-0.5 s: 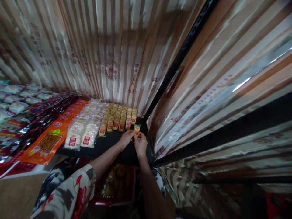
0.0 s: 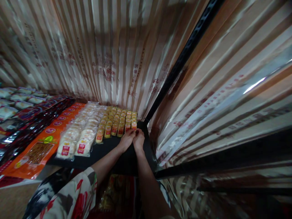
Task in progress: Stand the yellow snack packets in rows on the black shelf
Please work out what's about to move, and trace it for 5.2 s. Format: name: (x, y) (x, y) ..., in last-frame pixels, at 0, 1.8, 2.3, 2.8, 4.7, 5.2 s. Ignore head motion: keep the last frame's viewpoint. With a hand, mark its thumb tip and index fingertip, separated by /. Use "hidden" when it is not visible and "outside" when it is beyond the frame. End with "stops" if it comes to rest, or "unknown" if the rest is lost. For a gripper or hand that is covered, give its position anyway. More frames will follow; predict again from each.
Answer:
yellow snack packet: hidden hidden hidden (102, 184) (143, 123) (139, 119)
right hand: (135, 131)/(136, 129) (103, 183)/(101, 176) (107, 177)/(104, 176) (108, 187)/(107, 178) (144, 127)/(146, 123) (140, 122)/(140, 121)

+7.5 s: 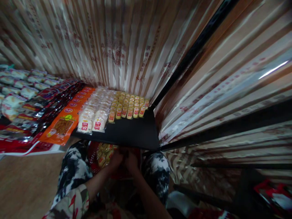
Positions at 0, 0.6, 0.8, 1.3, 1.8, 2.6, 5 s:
yellow snack packet: hidden (124, 149) (131, 141) (145, 130) (151, 116) (147, 108) (147, 107)
left hand: (123, 153)/(126, 150) (122, 153)/(122, 148) (128, 144)/(128, 139) (144, 131)/(144, 127) (148, 121)/(148, 117) (144, 119)/(145, 115) (113, 159)/(111, 156)
right hand: (127, 155)/(126, 149) (126, 155)/(127, 146) (131, 147)/(133, 142) (144, 135)/(147, 130) (149, 120)/(153, 117) (148, 110)/(149, 107) (117, 158)/(117, 150)

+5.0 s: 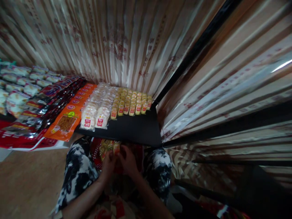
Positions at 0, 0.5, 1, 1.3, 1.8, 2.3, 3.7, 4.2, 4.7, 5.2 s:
yellow snack packet: (116, 148) (138, 131) (153, 114) (153, 108) (150, 106) stops
left hand: (116, 155)/(115, 152) (134, 136)/(136, 132) (152, 118)/(149, 114) (153, 113)/(152, 111) (149, 112)/(148, 110) (147, 113)/(148, 112) unknown
right hand: (120, 154)/(120, 146) (141, 134)/(141, 129) (154, 118)/(155, 115) (154, 112)/(155, 108) (151, 108)/(150, 106) (152, 109)/(152, 107) (114, 143)/(113, 147) (115, 145)/(114, 145) (117, 153)/(113, 146) (119, 145)/(120, 142)

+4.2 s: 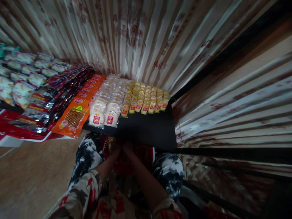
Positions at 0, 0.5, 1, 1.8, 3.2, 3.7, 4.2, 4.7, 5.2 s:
yellow snack packet: hidden hidden (131, 140) (140, 111) stops
right hand: (124, 143)/(122, 142) (127, 154)/(122, 146) (130, 148)/(132, 145) (140, 115)/(142, 111) (142, 121)/(138, 116) (132, 150)/(129, 145) (133, 153)/(131, 149) (133, 152)/(130, 147) (128, 158)/(125, 154)

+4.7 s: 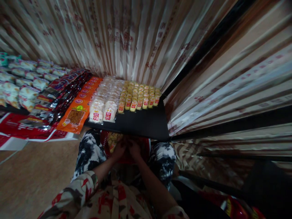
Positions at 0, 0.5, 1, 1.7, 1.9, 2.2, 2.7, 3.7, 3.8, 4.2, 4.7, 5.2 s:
yellow snack packet: hidden (122, 142) (120, 145) (135, 126) (135, 120) (130, 112) (128, 109) stops
left hand: (125, 145)/(126, 142) (123, 146)/(122, 143) (121, 150)/(124, 146) (129, 126)/(127, 119) (131, 126)/(130, 119) (127, 123)/(129, 115) (126, 122)/(129, 114) (126, 122)/(131, 117) (125, 124)/(130, 121) (124, 151)/(126, 152) (127, 155)/(128, 155) (125, 149)/(128, 141)
right hand: (131, 145)/(128, 141) (126, 149)/(124, 146) (127, 150)/(119, 141) (136, 131)/(136, 127) (135, 124)/(136, 121) (130, 116)/(131, 113) (130, 113)/(131, 110) (135, 116)/(132, 111) (134, 119)/(131, 114) (127, 152)/(126, 151) (129, 152)/(128, 154) (131, 144)/(128, 144)

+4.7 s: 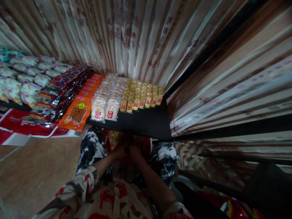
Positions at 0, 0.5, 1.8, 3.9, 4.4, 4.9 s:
yellow snack packet: hidden (129, 147) (145, 112) (141, 106) stops
left hand: (128, 153)/(129, 154) (127, 148)/(130, 140) (139, 122)/(141, 114) unknown
right hand: (130, 151)/(129, 152) (133, 143)/(130, 143) (146, 115)/(147, 112) (126, 148)/(123, 144) (127, 146)/(125, 143) (130, 145)/(127, 141)

